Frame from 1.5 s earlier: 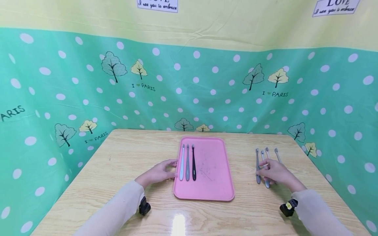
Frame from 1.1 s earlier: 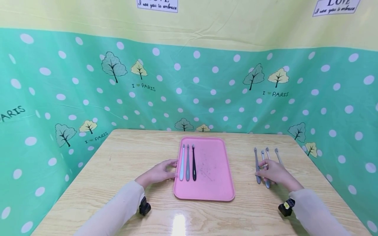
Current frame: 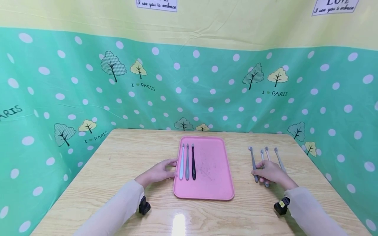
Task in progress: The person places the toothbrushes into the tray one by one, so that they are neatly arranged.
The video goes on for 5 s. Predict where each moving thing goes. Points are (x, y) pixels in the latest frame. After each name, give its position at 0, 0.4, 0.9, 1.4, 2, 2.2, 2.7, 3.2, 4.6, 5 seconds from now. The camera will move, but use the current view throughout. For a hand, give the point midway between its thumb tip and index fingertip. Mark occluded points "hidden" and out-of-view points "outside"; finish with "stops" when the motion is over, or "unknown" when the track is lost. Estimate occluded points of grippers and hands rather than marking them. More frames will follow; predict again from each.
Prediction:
dark gray toothbrush: (254, 165) (253, 165) (252, 161) (245, 159) (231, 158) (226, 158) (216, 160) (209, 162) (200, 162) (200, 162)
right hand: (254, 172) (254, 172) (252, 169) (245, 167) (230, 165) (225, 166) (215, 168) (208, 170) (197, 170) (197, 170)

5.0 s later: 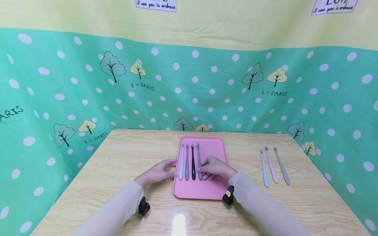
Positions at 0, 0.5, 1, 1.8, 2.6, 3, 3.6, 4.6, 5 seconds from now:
right hand: (197, 170) (197, 170) (197, 169) (197, 168) (198, 168) (202, 168) (212, 169) (243, 169) (256, 170)

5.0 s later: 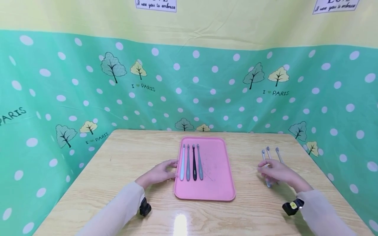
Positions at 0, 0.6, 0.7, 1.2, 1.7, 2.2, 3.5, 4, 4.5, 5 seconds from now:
light blue toothbrush: (266, 168) (266, 168) (266, 168) (265, 168) (264, 168) (261, 169) (250, 165) (239, 162) (225, 162) (217, 162)
right hand: (257, 170) (267, 174) (267, 175) (266, 176) (265, 176) (263, 178) (251, 173) (239, 170) (225, 169) (217, 170)

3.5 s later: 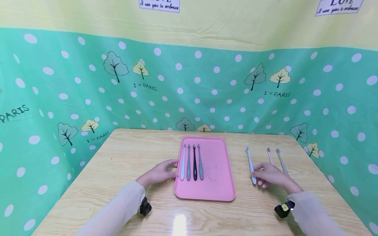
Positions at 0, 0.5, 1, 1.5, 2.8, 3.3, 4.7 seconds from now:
light blue toothbrush: (251, 166) (240, 163) (226, 162) (218, 162) (207, 162) stops
right hand: (252, 174) (239, 171) (226, 169) (217, 170) (205, 171) stops

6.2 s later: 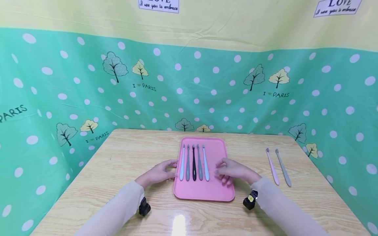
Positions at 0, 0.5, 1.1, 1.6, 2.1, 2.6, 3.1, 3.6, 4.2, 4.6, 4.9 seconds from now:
pink toothbrush: (272, 167) (272, 167) (272, 167) (272, 167) (272, 167) (273, 167) (273, 167) (271, 167) (268, 166) (261, 163) (254, 162)
right hand: (214, 170) (223, 170) (243, 171) (262, 170) (276, 171) (276, 175) (274, 177) (273, 178) (270, 177) (262, 174) (254, 172)

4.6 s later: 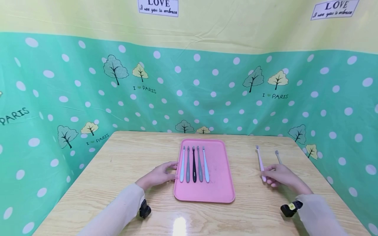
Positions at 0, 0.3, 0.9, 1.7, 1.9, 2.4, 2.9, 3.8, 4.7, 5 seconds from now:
pink toothbrush: (260, 164) (254, 163) (237, 161) (221, 162) (218, 162) (214, 163) stops
right hand: (262, 175) (254, 173) (238, 172) (222, 174) (219, 175) (214, 175) (211, 176) (210, 176) (211, 172) (210, 171)

